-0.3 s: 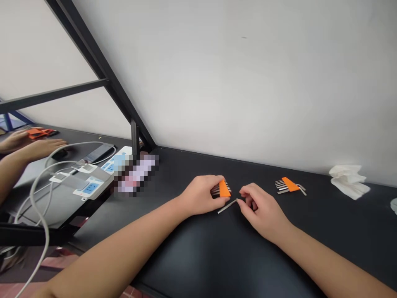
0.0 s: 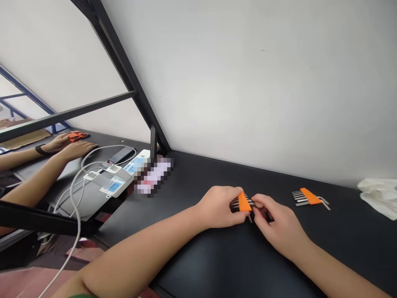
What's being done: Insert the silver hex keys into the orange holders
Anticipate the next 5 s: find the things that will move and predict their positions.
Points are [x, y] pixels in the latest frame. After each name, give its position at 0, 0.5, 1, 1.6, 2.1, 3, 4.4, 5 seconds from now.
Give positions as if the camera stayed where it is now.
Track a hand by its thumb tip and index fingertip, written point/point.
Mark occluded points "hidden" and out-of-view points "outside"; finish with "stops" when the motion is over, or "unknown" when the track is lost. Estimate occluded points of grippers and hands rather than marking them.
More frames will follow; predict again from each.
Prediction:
orange hex key holder: [244, 203] [235, 197] [229, 185] [233, 190] [248, 208] [234, 188] [232, 187] [243, 212]
left hand: [245, 214]/[237, 206] [235, 204]/[230, 198] [231, 193]/[228, 188] [236, 199]/[235, 190] [252, 222]/[247, 206] [236, 194]/[238, 183] [227, 193]/[237, 178] [237, 218]/[249, 215]
right hand: [258, 208]/[252, 204] [260, 200]/[258, 201] [262, 206]/[262, 207] [257, 208]/[255, 210] [252, 205]/[248, 203] [263, 193]/[268, 206] [257, 203]/[256, 202] [266, 207]/[271, 209]

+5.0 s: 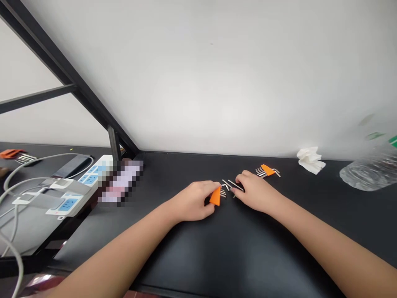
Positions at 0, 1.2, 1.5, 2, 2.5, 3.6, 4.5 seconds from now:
orange hex key holder: [215, 197] [213, 192] [209, 186] [214, 197] [224, 209] [231, 214] [233, 215]
left hand: [210, 204]/[220, 198] [210, 196]/[216, 192] [209, 194]/[213, 183] [215, 205]/[224, 192] [224, 219]/[231, 206] [230, 224]/[240, 206] [233, 225]/[241, 210]
right hand: [235, 189]/[239, 190] [225, 192]/[236, 202] [235, 174]/[241, 188] [240, 176]/[248, 188] [243, 183]/[240, 185] [247, 191]/[250, 196] [250, 183]/[245, 188]

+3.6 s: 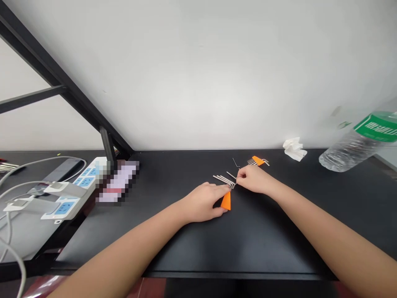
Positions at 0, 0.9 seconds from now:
right hand: [240, 180]/[242, 185] [242, 173]/[238, 178]

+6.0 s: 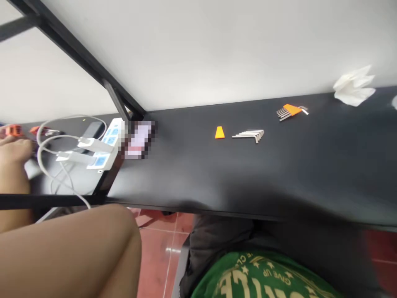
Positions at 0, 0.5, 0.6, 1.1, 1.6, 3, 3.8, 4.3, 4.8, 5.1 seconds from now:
orange hex key holder: [220, 132] [220, 132] [220, 132] [212, 140] [222, 132] [221, 140] [223, 141] [229, 144] [223, 140] [223, 140]
largest silver hex key: [246, 137] [246, 137] [246, 137] [233, 145] [238, 135] [227, 140] [229, 141] [236, 143] [230, 139] [229, 139]
large silver hex key: [248, 135] [248, 135] [248, 135] [248, 135] [248, 135] [248, 135] [235, 144] [233, 143] [232, 141] [230, 141]

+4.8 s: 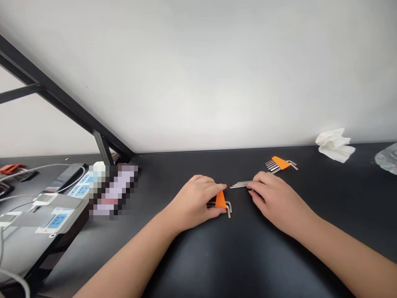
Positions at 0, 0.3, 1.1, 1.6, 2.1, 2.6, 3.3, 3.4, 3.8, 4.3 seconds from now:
orange hex key holder: [220, 200] [219, 199] [218, 200] [222, 201] [226, 207] [221, 198] [226, 205] [225, 204] [225, 200] [228, 204]
largest silver hex key: [227, 209] [226, 207] [225, 208] [228, 210] [233, 215] [228, 204] [232, 214] [233, 213] [232, 209] [235, 209]
large silver hex key: [230, 204] [228, 203] [227, 204] [231, 206] [236, 212] [231, 201] [235, 209] [235, 208] [235, 206] [238, 207]
medium silver hex key: [239, 186] [239, 186] [236, 188] [234, 203] [235, 207] [231, 197] [236, 207] [236, 207] hidden hidden
medium-small silver hex key: hidden hidden [240, 179] [240, 179] [240, 179] [240, 190] [237, 201] [238, 202] [242, 201] [243, 206]
left hand: [223, 209]/[228, 188] [221, 209]/[225, 189] [221, 209]/[225, 191] [224, 210]/[229, 191] [230, 214]/[233, 200] [226, 210]/[226, 186] [226, 216]/[227, 201] [225, 215]/[227, 199] [225, 204]/[227, 204] [229, 205]/[227, 209]
right hand: [253, 191]/[247, 195] [252, 190]/[246, 190] [254, 191]/[246, 190] [246, 205]/[247, 210] [242, 199]/[237, 205] [253, 189]/[249, 193] [251, 203]/[249, 207] [252, 204]/[249, 208] [253, 207]/[254, 212] [251, 213]/[243, 216]

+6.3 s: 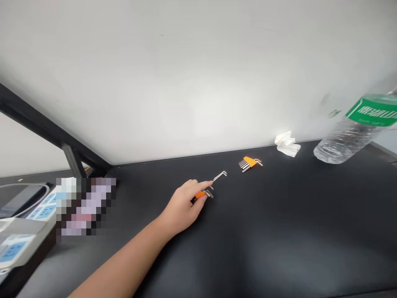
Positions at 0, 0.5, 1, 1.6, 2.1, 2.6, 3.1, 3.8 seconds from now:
orange hex key holder: [200, 195] [205, 198] [204, 204] [201, 200] [202, 198] [205, 200] [206, 201] [213, 206]
small silver hex key: [220, 175] [220, 175] [220, 175] [226, 187] [215, 197] [214, 199] [216, 200] hidden
left hand: [203, 195]/[214, 184] [205, 198]/[213, 196] [204, 204]/[212, 206] [204, 202]/[203, 200] [205, 200]/[206, 203] [209, 203]/[209, 206] [210, 204]/[208, 206] [215, 209]/[212, 212]

